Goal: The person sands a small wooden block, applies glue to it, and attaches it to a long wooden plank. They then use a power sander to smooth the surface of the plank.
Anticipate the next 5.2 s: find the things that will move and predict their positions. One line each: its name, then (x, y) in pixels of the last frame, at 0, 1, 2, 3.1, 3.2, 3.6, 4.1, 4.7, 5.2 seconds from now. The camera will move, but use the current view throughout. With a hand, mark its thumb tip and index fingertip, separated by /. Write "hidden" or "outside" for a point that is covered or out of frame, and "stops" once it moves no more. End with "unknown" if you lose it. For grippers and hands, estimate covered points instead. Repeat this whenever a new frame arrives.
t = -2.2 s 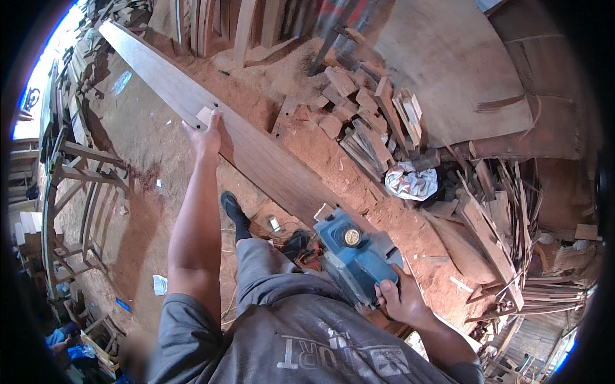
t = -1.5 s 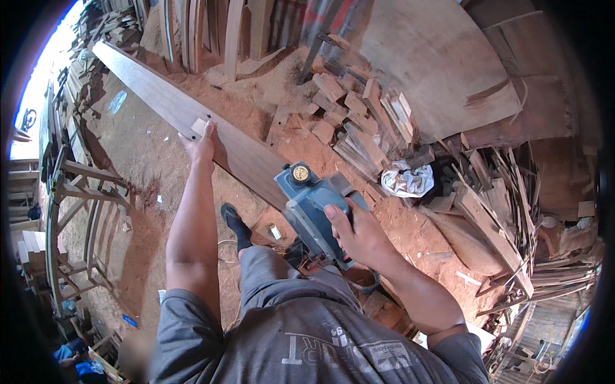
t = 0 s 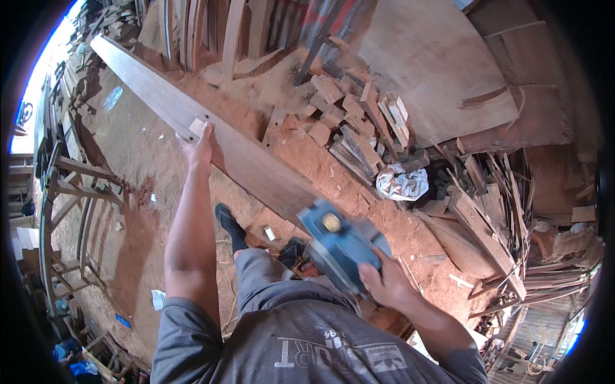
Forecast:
blue electric planer (power sander): (343, 250) (353, 256) (330, 225) (337, 240) (357, 258) (351, 252) (357, 257) (359, 257) (329, 225)
right hand: (357, 263)/(362, 246) (362, 269)/(370, 252) (341, 241)/(348, 226) (349, 256)/(356, 238) (362, 271)/(367, 250) (357, 266)/(364, 246) (366, 273)/(371, 252) (373, 274)/(378, 257) (336, 237)/(346, 225)

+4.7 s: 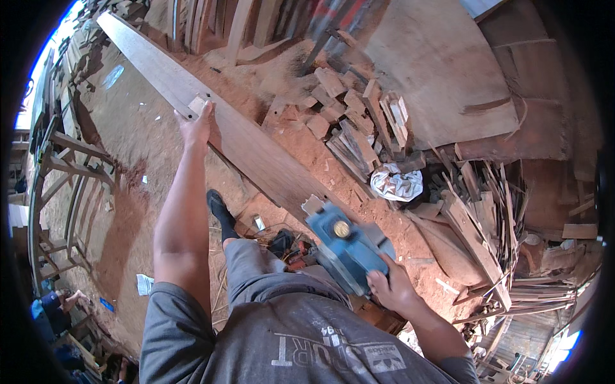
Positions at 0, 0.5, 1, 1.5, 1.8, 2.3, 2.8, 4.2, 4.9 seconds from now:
blue electric planer (power sander): (350, 251) (321, 216) (352, 251) (314, 199) (389, 246) (342, 243) (319, 215) (340, 235) (302, 190)
long wooden plank: (225, 125) (226, 126) (225, 125) (224, 126) (222, 126) (221, 126) (223, 127) (128, 86) (128, 86)
left hand: (210, 103)/(181, 108) (210, 104)/(179, 111) (210, 103)/(183, 108) (210, 102)/(180, 107) (207, 102)/(176, 109) (209, 102)/(178, 108) (209, 104)/(178, 112) (329, 221)/(329, 190) (286, 158)/(266, 123)
right hand: (364, 269)/(369, 252) (329, 228)/(338, 217) (365, 270)/(369, 255) (331, 210)/(335, 206) (414, 256)/(404, 250) (357, 263)/(363, 252) (326, 229)/(335, 220) (355, 246)/(363, 236) (329, 177)/(326, 191)

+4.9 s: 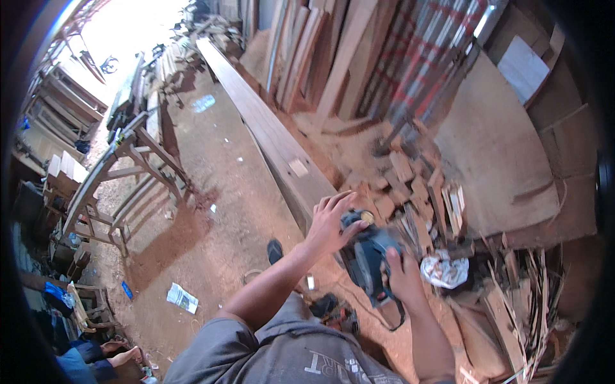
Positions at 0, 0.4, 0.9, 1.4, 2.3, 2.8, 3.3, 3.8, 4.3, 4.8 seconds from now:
blue electric planer (power sander): (371, 257) (448, 314) (439, 336) (432, 339) (421, 337) (402, 313) (413, 308) (425, 313) (416, 309) (417, 305)
long wooden plank: (286, 152) (286, 152) (271, 151) (264, 167) (311, 205) (293, 178) (314, 156) (287, 138) (291, 130) (283, 116)
left hand: (364, 230)/(355, 199) (364, 316)/(363, 305) (371, 278)/(390, 274) (342, 291)/(380, 289) (387, 293)/(382, 296) (390, 287)/(367, 299) (377, 309)/(376, 287) (336, 250)/(366, 217) (337, 246)/(367, 219) (330, 236)/(356, 210)
right hand: (395, 251)/(388, 262) (467, 294)/(446, 299) (465, 293)/(446, 298) (465, 311)/(448, 315) (440, 331)/(432, 333) (427, 311)/(414, 306) (418, 317)/(422, 306) (437, 321)/(425, 311) (420, 299)/(419, 301) (419, 310)/(417, 312)

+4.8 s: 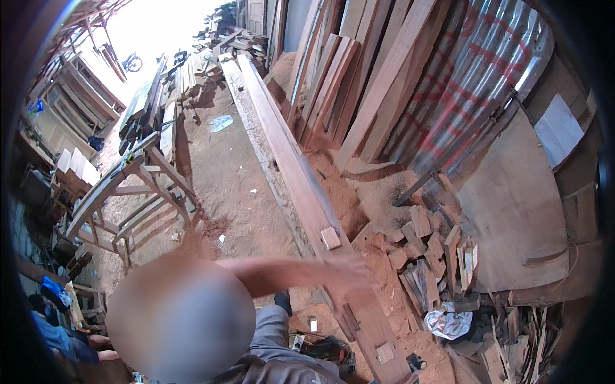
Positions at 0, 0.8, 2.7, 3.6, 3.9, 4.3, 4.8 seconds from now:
blue electric planer (power sander): (414, 365) (423, 367) (388, 374) (391, 366) (383, 341) stops
long wooden plank: (306, 197) (302, 210) (317, 241) stops
left hand: (339, 306)/(370, 282) (291, 224)/(323, 210) (309, 215)/(289, 210) stops
right hand: (415, 371)/(413, 370) (415, 358)/(416, 362) outside/(400, 381) (394, 383)/(405, 372) (388, 354)/(402, 346) stops

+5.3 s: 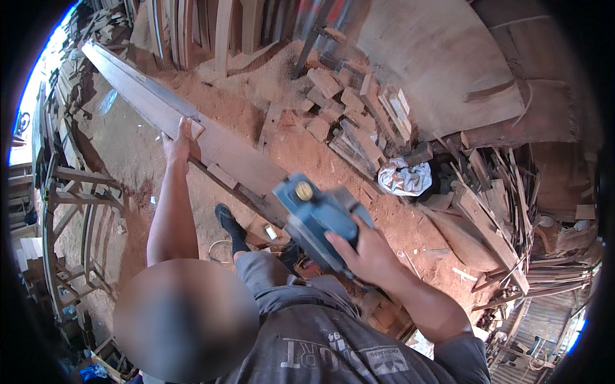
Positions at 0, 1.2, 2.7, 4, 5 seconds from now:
blue electric planer (power sander): (322, 221) (335, 233) (341, 243) (333, 231) (361, 260)
long wooden plank: (211, 141) (215, 138) (213, 140) (205, 130) (205, 130)
left hand: (185, 117)/(174, 124) (188, 115)/(172, 126) (188, 116)/(174, 125) (312, 213)/(319, 184) (346, 247)/(339, 218)
right hand: (331, 234)/(345, 216) (349, 249)/(359, 232) (353, 262)/(369, 244) (338, 241)/(355, 221) (368, 274)/(380, 259)

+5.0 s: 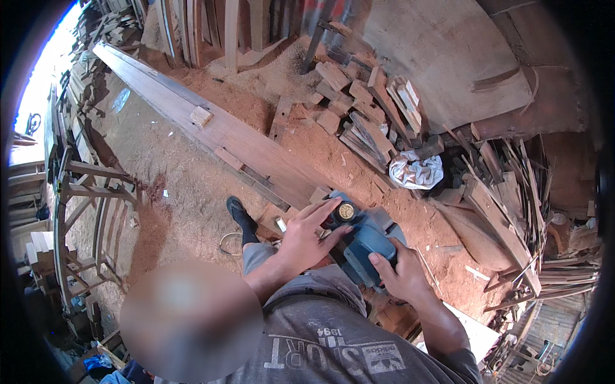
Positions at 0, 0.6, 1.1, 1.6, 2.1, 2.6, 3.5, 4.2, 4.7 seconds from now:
blue electric planer (power sander): (363, 242) (339, 213) (302, 193) (252, 177) (245, 173) (217, 136) (200, 126) (200, 121) (195, 112)
long wooden plank: (214, 129) (214, 129) (214, 129) (214, 129) (206, 114) (193, 112) (189, 108) (194, 107) (188, 102)
left hand: (347, 228)/(339, 198) (323, 195)/(317, 167) (290, 162)/(272, 144) (237, 159)/(229, 137) (183, 108)/(164, 115) (176, 105)/(166, 100) (169, 94)/(151, 109) (176, 99)/(161, 110) (175, 96)/(160, 108)
right hand: (370, 257)/(384, 244) (348, 222)/(362, 209) (304, 192)/(317, 198) (251, 182)/(272, 179) (248, 181)/(270, 175) (217, 129)/(237, 136) (199, 122)/(222, 120) (197, 115)/(219, 116) (193, 104)/(213, 110)

